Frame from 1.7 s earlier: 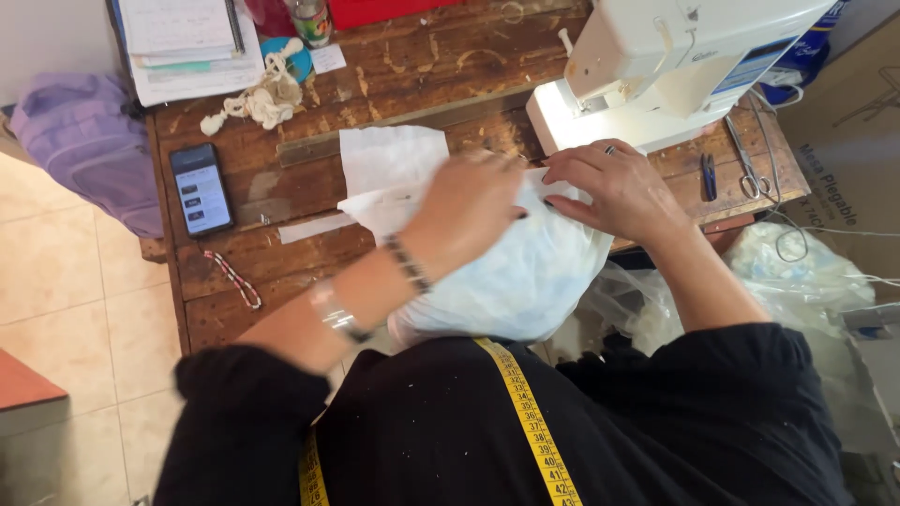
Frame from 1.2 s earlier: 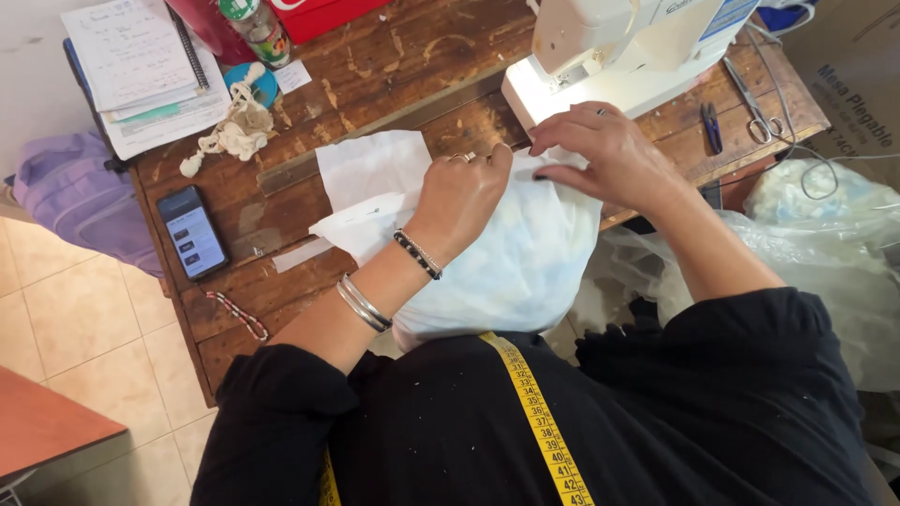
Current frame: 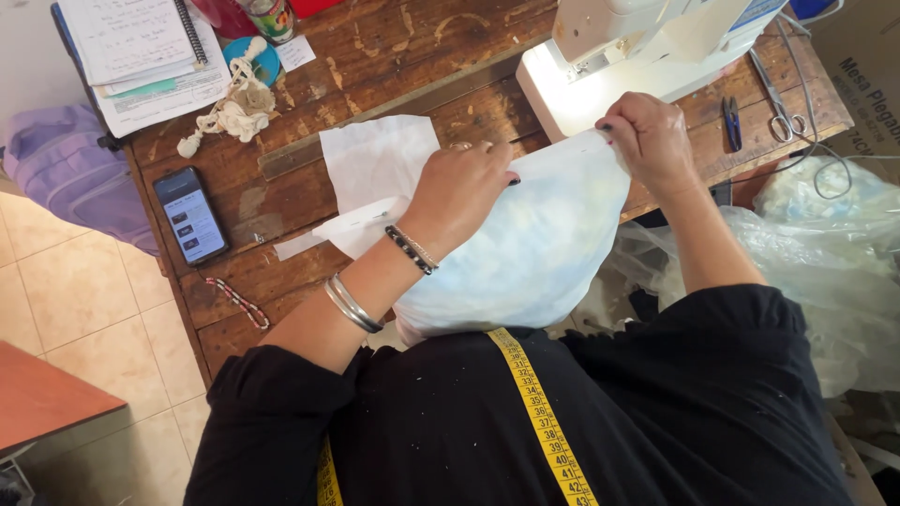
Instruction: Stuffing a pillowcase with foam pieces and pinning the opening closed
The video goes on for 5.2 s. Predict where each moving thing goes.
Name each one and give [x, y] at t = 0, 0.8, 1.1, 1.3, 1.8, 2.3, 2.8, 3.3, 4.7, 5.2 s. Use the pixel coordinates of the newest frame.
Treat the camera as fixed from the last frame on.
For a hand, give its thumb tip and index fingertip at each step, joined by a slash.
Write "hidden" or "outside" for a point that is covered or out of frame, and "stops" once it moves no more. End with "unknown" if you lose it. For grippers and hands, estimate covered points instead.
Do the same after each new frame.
stuffed white pillow: [517, 242] [516, 249] [518, 251] [520, 251] [522, 249] [511, 246] [518, 246] [521, 248] [461, 276] [389, 222]
left hand: [515, 178]/[493, 174] [511, 153]/[521, 147] [506, 150]/[519, 161] [509, 144]/[518, 163] [514, 147]/[524, 173] [519, 171]/[489, 182] [493, 172]/[498, 181] [479, 173]/[487, 184] [320, 250]/[316, 257] [232, 253]/[208, 218]
right hand: [601, 116]/[607, 131] [549, 154]/[550, 145] [560, 138]/[563, 143] [566, 134]/[565, 144] [549, 145]/[532, 131] [545, 163]/[552, 151] [590, 171]/[595, 152] [603, 160]/[614, 149] [546, 178]/[550, 169] unknown

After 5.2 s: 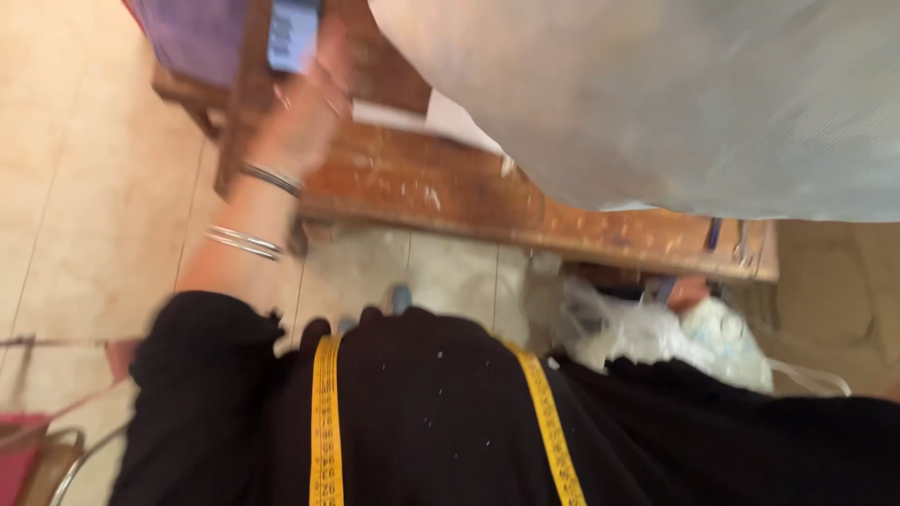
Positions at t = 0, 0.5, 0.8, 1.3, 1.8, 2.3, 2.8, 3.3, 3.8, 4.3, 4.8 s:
stuffed white pillow: [523, 144] [510, 33] [413, 127] [352, 171] [336, 236] [303, 254] [314, 276] [318, 286] [321, 276] [319, 276] [422, 170]
small box of metal pins: hidden hidden hidden [535, 184] [535, 184] [535, 184] [492, 158] [511, 32] [478, 53] [521, 20] [521, 20]
square white fabric scrap: [457, 121] [457, 121] [457, 121] [457, 121] [457, 121] [457, 121] [457, 121] [462, 21] [459, 15] [467, 31] [467, 31]
narrow white fabric strip: [387, 117] [387, 117] [387, 117] [387, 117] [387, 117] [387, 117] [387, 117] [473, 45] [531, 48] [521, 61] [521, 61]
left hand: [368, 78]/[363, 39] [300, 31]/[325, 15] [246, 76]/[269, 75] [233, 130]/[246, 141] [247, 239]/[234, 244] [221, 275]/[231, 262] [195, 300]/[207, 283] [198, 301]/[209, 286] [206, 297]/[215, 283] [214, 294]/[222, 285] [331, 109]/[332, 133]

